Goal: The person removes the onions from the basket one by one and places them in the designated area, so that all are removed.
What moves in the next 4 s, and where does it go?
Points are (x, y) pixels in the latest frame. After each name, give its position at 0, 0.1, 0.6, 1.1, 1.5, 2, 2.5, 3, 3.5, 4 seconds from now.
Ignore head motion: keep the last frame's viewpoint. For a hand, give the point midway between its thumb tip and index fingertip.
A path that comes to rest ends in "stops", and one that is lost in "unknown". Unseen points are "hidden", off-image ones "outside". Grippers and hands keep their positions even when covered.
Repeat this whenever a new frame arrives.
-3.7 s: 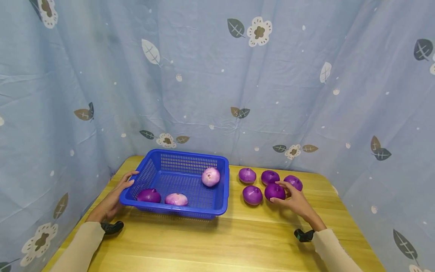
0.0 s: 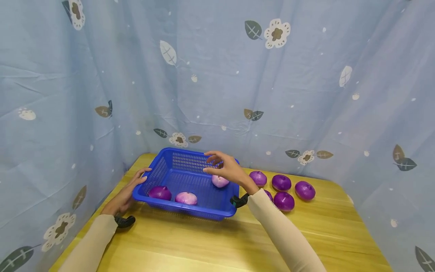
dark purple onion: (160, 194) (160, 194) (160, 194) (160, 194) (160, 194) (160, 194) (165, 195) (170, 190) (174, 187) (182, 179)
right hand: (202, 164) (198, 164) (180, 171) (168, 178) (168, 183) (159, 194) (160, 200) (167, 191) (170, 189) (178, 180)

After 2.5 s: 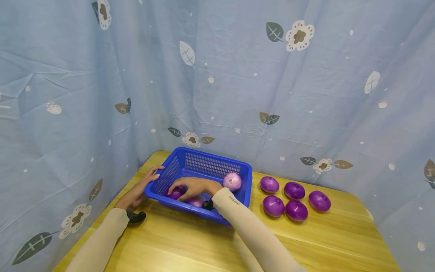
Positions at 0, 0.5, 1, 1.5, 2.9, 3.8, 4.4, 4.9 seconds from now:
dark purple onion: (176, 193) (181, 190) (184, 187) (193, 179) (224, 168) (247, 172) (264, 177) (277, 181)
right hand: (171, 198) (178, 190) (181, 188) (189, 180) (221, 169) (244, 172) (261, 176) (275, 181)

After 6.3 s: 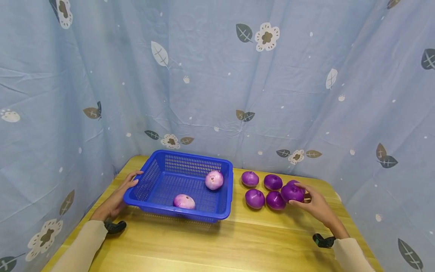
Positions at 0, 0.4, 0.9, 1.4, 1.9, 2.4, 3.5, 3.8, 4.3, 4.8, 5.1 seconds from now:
dark purple onion: (292, 193) (298, 198) (299, 203) (300, 206) (300, 208) stops
right hand: (291, 193) (297, 196) (299, 202) (300, 204) (300, 206) (303, 200) (257, 173) (236, 169) (215, 167) (205, 169) (202, 171)

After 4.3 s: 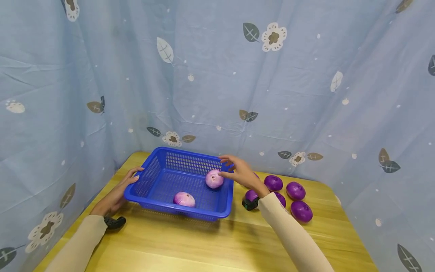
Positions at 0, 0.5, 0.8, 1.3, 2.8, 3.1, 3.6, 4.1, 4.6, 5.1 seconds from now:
purple onion with pale base: (215, 179) (215, 179) (215, 179) (213, 179) (207, 168) (210, 169) (214, 168) (224, 169) (234, 171) (242, 175)
right hand: (217, 166) (207, 167) (203, 170) (202, 176) (202, 168) (204, 169) (210, 168) (221, 168) (230, 171) (240, 174)

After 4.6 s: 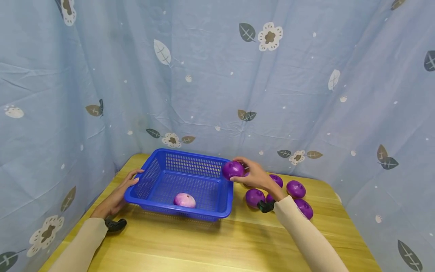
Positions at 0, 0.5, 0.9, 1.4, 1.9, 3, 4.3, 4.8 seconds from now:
purple onion with pale base: (233, 171) (242, 175) (249, 179) (257, 188) (260, 197) (262, 215) (259, 220) (257, 219)
right hand: (230, 171) (239, 174) (247, 178) (256, 187) (259, 196) (261, 214) (258, 218) (259, 208)

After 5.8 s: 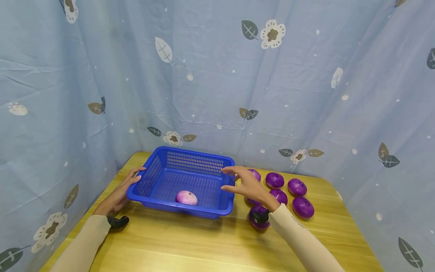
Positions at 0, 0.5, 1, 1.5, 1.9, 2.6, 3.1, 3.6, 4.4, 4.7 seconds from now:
purple onion with pale base: (186, 198) (186, 198) (186, 198) (186, 198) (186, 198) (188, 191) (187, 190) (186, 186) (198, 177) (206, 174)
right hand: (220, 180) (198, 180) (192, 178) (181, 184) (173, 194) (181, 194) (182, 191) (181, 187) (194, 177) (202, 175)

